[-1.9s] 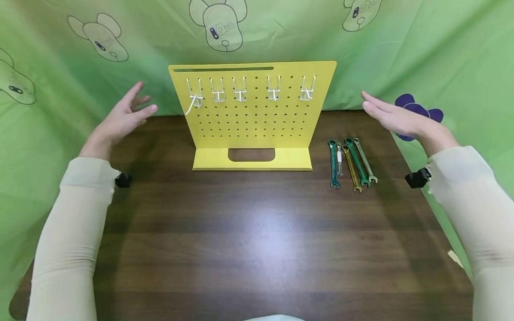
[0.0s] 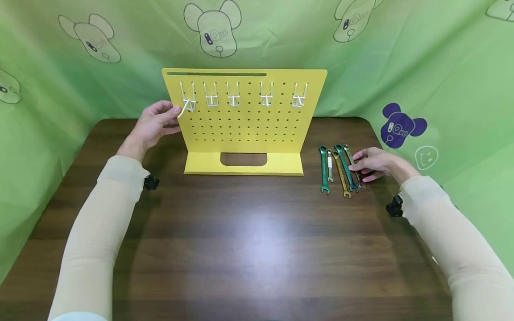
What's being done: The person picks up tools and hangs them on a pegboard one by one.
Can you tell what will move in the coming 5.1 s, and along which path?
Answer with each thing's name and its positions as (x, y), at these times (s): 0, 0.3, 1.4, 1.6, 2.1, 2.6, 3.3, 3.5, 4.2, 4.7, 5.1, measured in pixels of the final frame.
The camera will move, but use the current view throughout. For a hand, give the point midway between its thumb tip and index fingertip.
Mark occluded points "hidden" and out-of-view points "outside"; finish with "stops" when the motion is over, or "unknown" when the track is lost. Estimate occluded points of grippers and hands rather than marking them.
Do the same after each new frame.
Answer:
large silver wrench: (354, 167) (354, 167) (356, 168) (360, 166) (355, 154) (308, 158) (242, 150) (226, 154) (200, 149) (197, 146) (198, 144)
right hand: (363, 164) (363, 165) (367, 167) (368, 164) (363, 152) (317, 158) (255, 150) (238, 152) (210, 146) (208, 143) (210, 142)

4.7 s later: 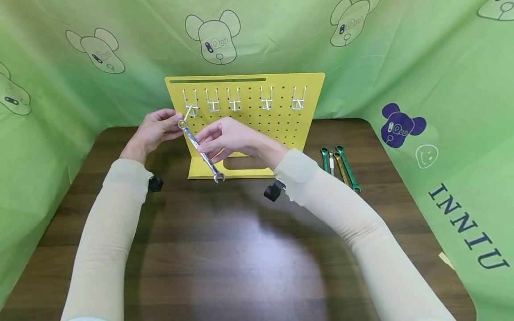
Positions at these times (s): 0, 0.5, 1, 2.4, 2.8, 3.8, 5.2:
large silver wrench: (200, 151) (201, 149) (203, 147) (198, 133) (198, 133) (197, 127) (197, 127)
right hand: (210, 147) (212, 146) (213, 142) (210, 129) (209, 129) (238, 143) (358, 166)

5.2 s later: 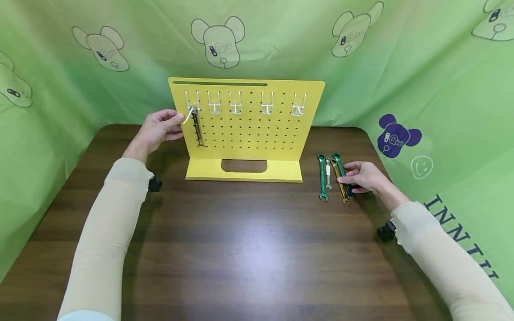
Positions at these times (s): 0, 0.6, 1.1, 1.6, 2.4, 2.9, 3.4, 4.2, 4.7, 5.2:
large green wrench: (345, 176) (344, 174) (345, 174) (332, 163) (282, 156) (251, 152) (232, 142) (229, 139) (226, 139) (224, 137)
right hand: (354, 173) (353, 175) (353, 176) (342, 165) (292, 159) (262, 155) (244, 147) (240, 142) stops

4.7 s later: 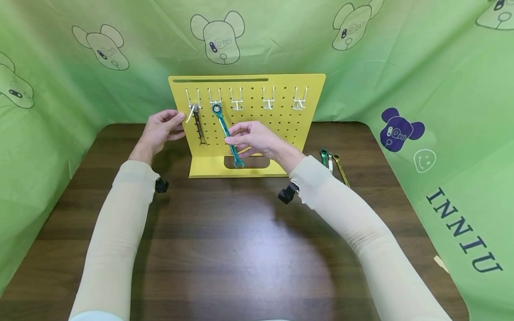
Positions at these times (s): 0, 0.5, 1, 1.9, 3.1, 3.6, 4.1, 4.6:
large green wrench: (228, 136) (226, 134) (222, 133) (221, 133) (219, 127) stops
right hand: (240, 139) (238, 138) (235, 138) (233, 136) (232, 133) (239, 134) (282, 145) (357, 154)

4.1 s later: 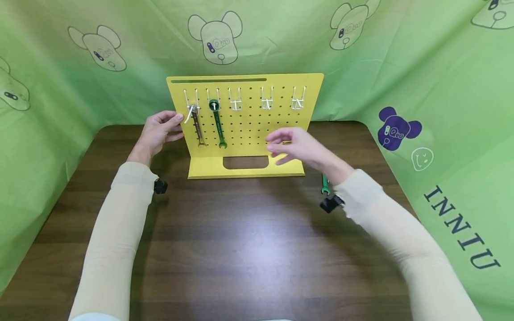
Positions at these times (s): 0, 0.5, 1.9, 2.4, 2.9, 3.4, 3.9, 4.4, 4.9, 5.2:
gold wrench: (343, 175) (343, 175) (343, 175) (343, 175) (343, 175) (346, 175) (345, 166) (328, 155) (292, 151) (268, 151)
right hand: (281, 144) (355, 153) (352, 173) (352, 172) (352, 172) (355, 170) (354, 163) (335, 155) (303, 148) (279, 147)

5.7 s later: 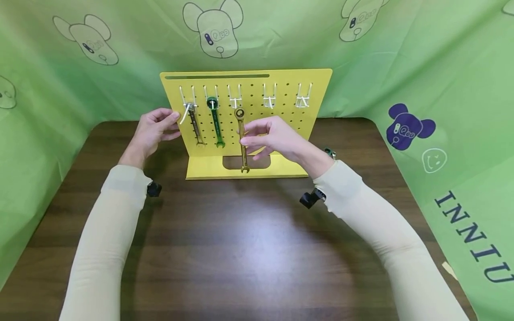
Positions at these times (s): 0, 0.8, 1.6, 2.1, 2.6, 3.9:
gold wrench: (243, 141) (238, 136) (238, 135) (236, 132) (235, 129) (237, 125)
right hand: (254, 137) (249, 130) (251, 131) (250, 130) (249, 126) (250, 124)

